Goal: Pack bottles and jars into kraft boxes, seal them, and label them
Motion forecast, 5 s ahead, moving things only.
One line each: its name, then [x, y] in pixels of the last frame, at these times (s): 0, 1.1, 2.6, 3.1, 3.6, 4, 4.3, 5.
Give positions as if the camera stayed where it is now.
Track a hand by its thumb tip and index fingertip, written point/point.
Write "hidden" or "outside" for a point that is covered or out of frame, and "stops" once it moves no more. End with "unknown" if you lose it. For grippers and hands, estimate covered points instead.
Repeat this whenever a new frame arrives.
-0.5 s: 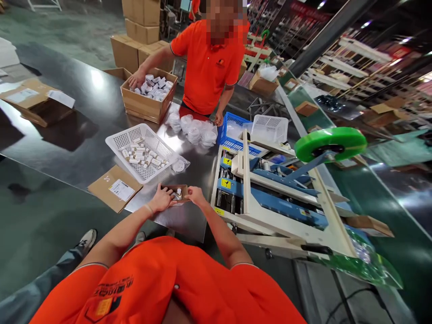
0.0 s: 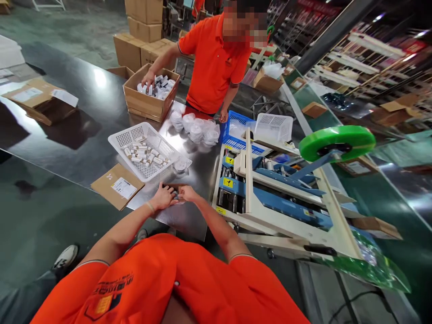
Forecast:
small kraft box with label: [117, 185] [117, 185] [114, 186] [142, 180] [171, 199] [189, 196] [187, 196] [178, 193]
left hand: [177, 201]/[173, 199] [176, 200]/[171, 181] unknown

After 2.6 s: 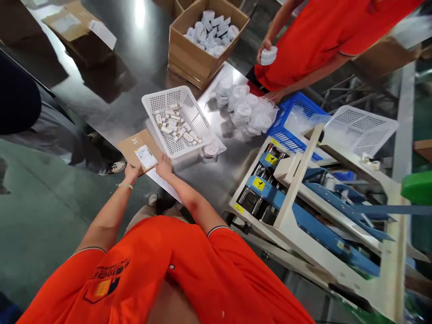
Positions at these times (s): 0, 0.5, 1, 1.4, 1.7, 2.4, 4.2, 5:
small kraft box with label: [140, 152] [170, 156] [195, 184] [216, 188] [215, 187] [204, 180] [211, 182] [200, 174]
white jar in bubble bag: [212, 148] [212, 148] [212, 148] [212, 148] [212, 148] [212, 148] [224, 169] [207, 167]
right hand: [155, 165]/[161, 154] [190, 168]/[186, 167] [205, 193]/[202, 184] [204, 182]/[201, 186] [209, 182]/[207, 188] [203, 183]/[207, 176] [224, 171]/[237, 165] [208, 173]/[207, 160]

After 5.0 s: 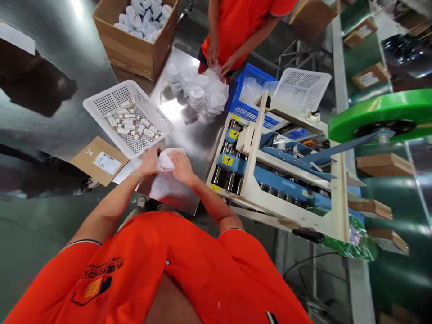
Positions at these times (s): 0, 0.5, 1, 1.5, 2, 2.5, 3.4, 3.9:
small kraft box with label: [164, 167] [169, 164] [165, 161] [167, 163] [166, 164] [167, 161] [178, 175] [173, 173]
left hand: [167, 170]/[160, 150] [168, 169]/[168, 159] [170, 169]/[168, 169] [169, 169]/[166, 168] [169, 170]/[165, 167] [169, 170]/[170, 167] [177, 184]/[177, 180] [170, 175]/[174, 164]
right hand: [172, 164]/[169, 152] [160, 152]/[163, 151] [146, 129]/[148, 126] [171, 166]/[173, 163] unknown

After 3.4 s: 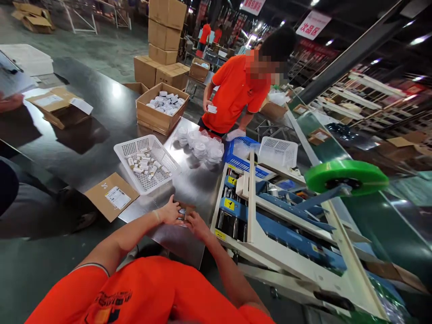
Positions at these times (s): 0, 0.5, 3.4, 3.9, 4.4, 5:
small kraft box with label: [112, 196] [112, 196] [165, 218] [167, 220] [168, 219] [167, 223]
left hand: [183, 224]/[183, 220] [176, 215]/[180, 204] [149, 218]/[151, 219] [175, 202]/[168, 207] [168, 214]/[170, 206] [170, 216]/[166, 206]
right hand: [186, 222]/[184, 222] [187, 222]/[185, 223] [177, 215]/[176, 216] [180, 233]/[175, 227] [165, 229]/[165, 231] [164, 235]/[174, 214]

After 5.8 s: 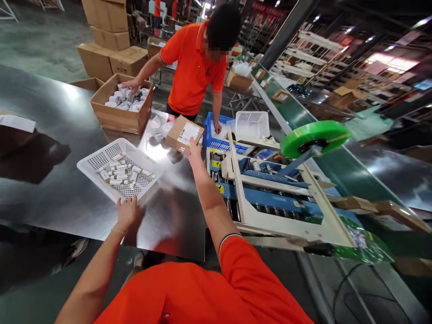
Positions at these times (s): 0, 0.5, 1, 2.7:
small kraft box with label: [184, 135] [183, 140] [193, 132] [163, 213]
left hand: [139, 205]/[137, 201] [137, 204]/[137, 201] [136, 204]/[137, 202] [157, 224]/[167, 220]
right hand: [191, 137]/[192, 137] [192, 145]/[186, 146] [201, 136]/[194, 138] [166, 217]/[167, 223]

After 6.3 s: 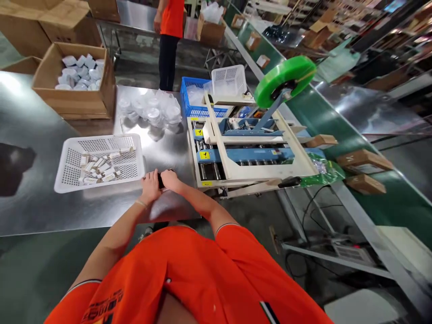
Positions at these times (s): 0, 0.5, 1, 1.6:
left hand: [160, 188]/[156, 171] [160, 190]/[157, 171] [160, 189]/[157, 170] [156, 174]/[154, 167]
right hand: [164, 178]/[163, 179] [168, 176]/[168, 171] [168, 176]/[170, 169] [173, 176]/[171, 169]

